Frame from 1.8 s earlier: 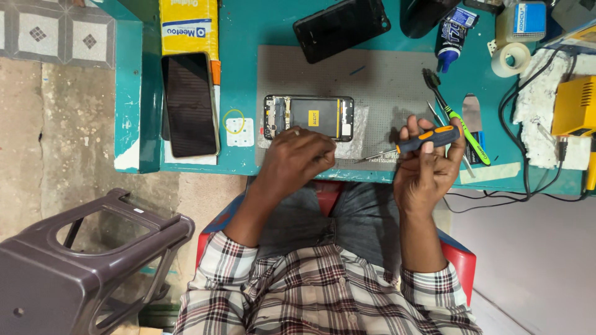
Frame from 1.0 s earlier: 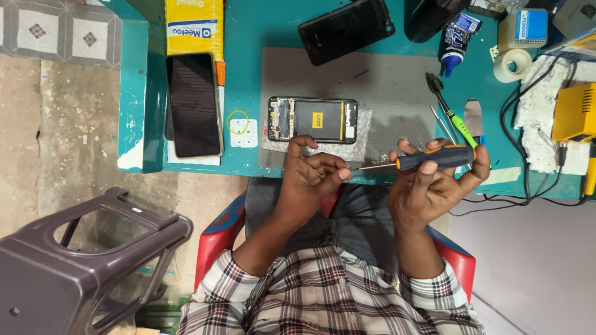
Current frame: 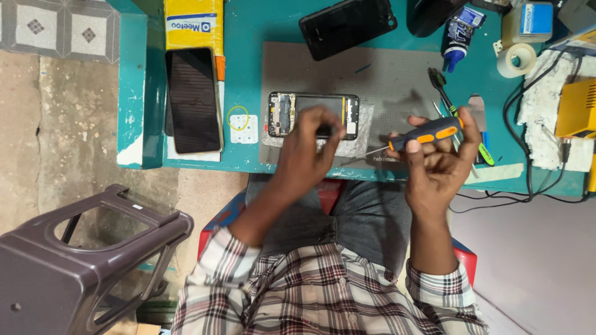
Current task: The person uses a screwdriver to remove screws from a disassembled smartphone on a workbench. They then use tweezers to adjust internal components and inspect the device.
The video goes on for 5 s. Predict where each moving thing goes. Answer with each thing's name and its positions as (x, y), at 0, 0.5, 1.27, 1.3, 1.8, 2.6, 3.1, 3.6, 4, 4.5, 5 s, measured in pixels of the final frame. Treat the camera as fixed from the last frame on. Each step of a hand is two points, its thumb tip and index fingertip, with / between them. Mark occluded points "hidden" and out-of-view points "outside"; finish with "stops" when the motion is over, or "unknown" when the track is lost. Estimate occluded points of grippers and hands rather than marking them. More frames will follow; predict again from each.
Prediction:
screwdriver with grey and orange handle: (416, 139) (384, 142) (389, 143) (389, 144) (427, 130) (445, 119) (438, 106) (397, 95) (384, 97) (380, 96) (380, 87)
left hand: (340, 132)/(328, 116) (348, 114)/(349, 86) (351, 123)/(369, 87) (350, 123)/(371, 87) (353, 115)/(312, 55) (353, 124)/(319, 69) (354, 131)/(329, 78) (356, 112)/(349, 65) (346, 116)/(350, 69) (346, 115)/(348, 71) (357, 161)/(351, 135)
right hand: (413, 143)/(458, 117) (379, 147)/(410, 113) (386, 146)/(419, 115) (386, 146)/(419, 115) (425, 132)/(473, 117) (436, 123)/(506, 114) (426, 112)/(498, 86) (378, 109)/(429, 81) (369, 109)/(404, 81) (365, 108)/(395, 77) (377, 100)/(400, 82)

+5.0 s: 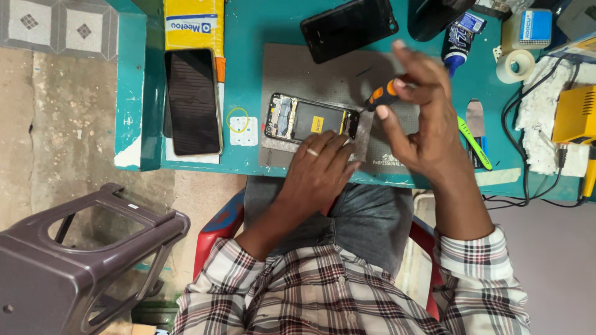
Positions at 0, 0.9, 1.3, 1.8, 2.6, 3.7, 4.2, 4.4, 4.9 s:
screwdriver with grey and orange handle: (382, 95) (398, 103) (387, 93) (384, 89) (398, 97) (389, 94) (390, 90) stops
left hand: (357, 166)/(351, 140) (359, 190)/(348, 152) stops
right hand: (378, 108)/(402, 90) (373, 109)/(420, 93) (382, 105)/(407, 90) (373, 100)/(401, 85) (370, 106)/(413, 89) (366, 106)/(405, 93) (375, 99)/(406, 78) (364, 104)/(402, 75) (364, 103)/(404, 77)

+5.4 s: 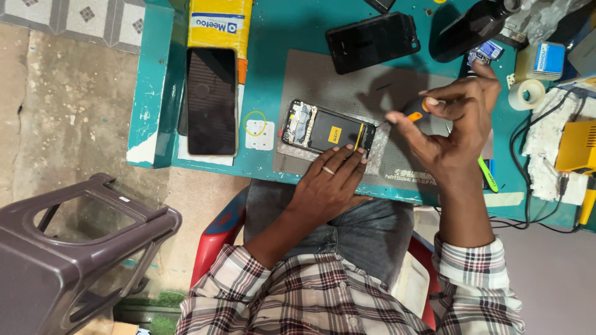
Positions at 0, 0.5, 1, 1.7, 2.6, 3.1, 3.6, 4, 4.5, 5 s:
opened smartphone with yellow battery label: (329, 130) (328, 129) (328, 129) (325, 129) (380, 126) (410, 152) (411, 155) (425, 139) (431, 143) (425, 156)
left hand: (367, 200)/(362, 160) (365, 200)/(362, 161) (365, 199)/(361, 159) (316, 205)/(304, 187) (343, 136)/(333, 98) (380, 157)/(379, 125) (377, 149)/(375, 126) (372, 138)/(358, 114) (364, 137)/(361, 123) (359, 134)/(344, 145)
right hand: (393, 117)/(434, 106) (401, 115)/(442, 112) (398, 120)/(428, 107) (344, 169)/(357, 121) (373, 171)/(411, 114) (391, 198)/(450, 145) (390, 199)/(457, 150) (445, 172)/(505, 127) (454, 172)/(519, 126) (444, 182)/(509, 148)

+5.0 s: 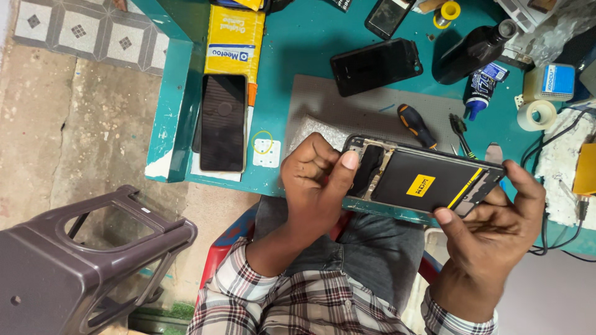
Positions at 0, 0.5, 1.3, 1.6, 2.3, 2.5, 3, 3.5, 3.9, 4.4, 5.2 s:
opened smartphone with yellow battery label: (417, 180) (415, 186) (419, 182) (427, 180) (428, 177) (427, 178) (426, 177) (425, 177) (400, 168) (388, 161) (378, 152)
left hand: (351, 158)/(337, 168) (363, 160)/(330, 173) (372, 173)/(363, 148) (378, 185)/(368, 167) (374, 181)/(370, 166) (377, 184)/(372, 168) (376, 183)/(370, 167) (374, 182)/(368, 163) (362, 159)/(353, 133) (357, 141)/(341, 108) (350, 149)/(341, 126)
right hand: (441, 205)/(506, 172) (437, 210)/(510, 180) (440, 189)/(500, 212) (445, 176)/(501, 204) (444, 178)/(501, 202) (443, 178)/(499, 203) (440, 179)/(493, 202) (439, 176)/(494, 195) (416, 190)/(478, 179) (394, 183)/(436, 189) (395, 165)/(409, 165)

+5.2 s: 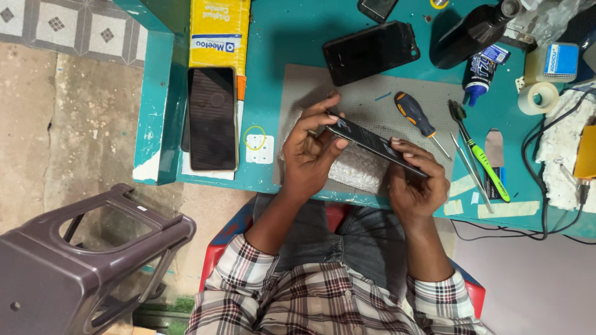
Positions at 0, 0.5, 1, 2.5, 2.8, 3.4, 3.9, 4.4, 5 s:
left hand: (346, 142)/(336, 119) (347, 144)/(337, 121) (348, 144)/(337, 120) (349, 145)/(338, 121) (350, 144)/(338, 121) (340, 132)/(327, 120) (337, 128)/(326, 120) (332, 128)/(328, 120) (337, 132)/(334, 124)
right hand: (394, 158)/(409, 158) (395, 157)/(410, 157) (393, 156)/(409, 156) (394, 155)/(411, 157) (394, 157)/(411, 157) (386, 160)/(434, 143) (385, 161)/(432, 132) stops

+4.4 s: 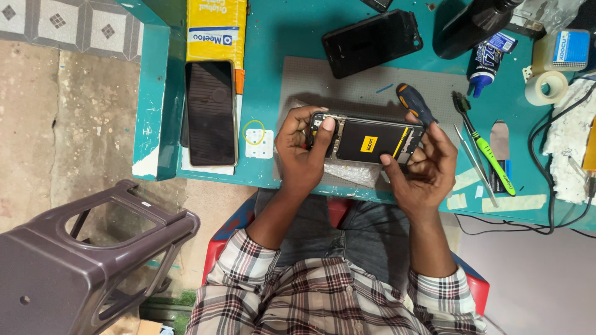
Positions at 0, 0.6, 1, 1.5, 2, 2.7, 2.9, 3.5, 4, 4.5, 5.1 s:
opened smartphone with yellow battery label: (365, 139) (363, 142) (361, 143) (361, 144) (362, 144) (369, 143) (372, 144) (354, 137) (345, 163) stops
left hand: (329, 122)/(325, 115) (334, 127)/(331, 119) (335, 128)/(330, 120) (332, 128)/(330, 121) (335, 129)/(331, 125) (342, 134)/(334, 109) (345, 135)/(336, 107) (359, 110)/(325, 62) (371, 149)/(389, 118) stops
right hand: (384, 156)/(432, 124) (384, 158)/(431, 125) (382, 158)/(430, 127) (382, 158)/(429, 128) (383, 157)/(431, 128) (382, 155)/(404, 152) (384, 154)/(405, 153) (343, 187)/(387, 167) (327, 201)/(354, 180) stops

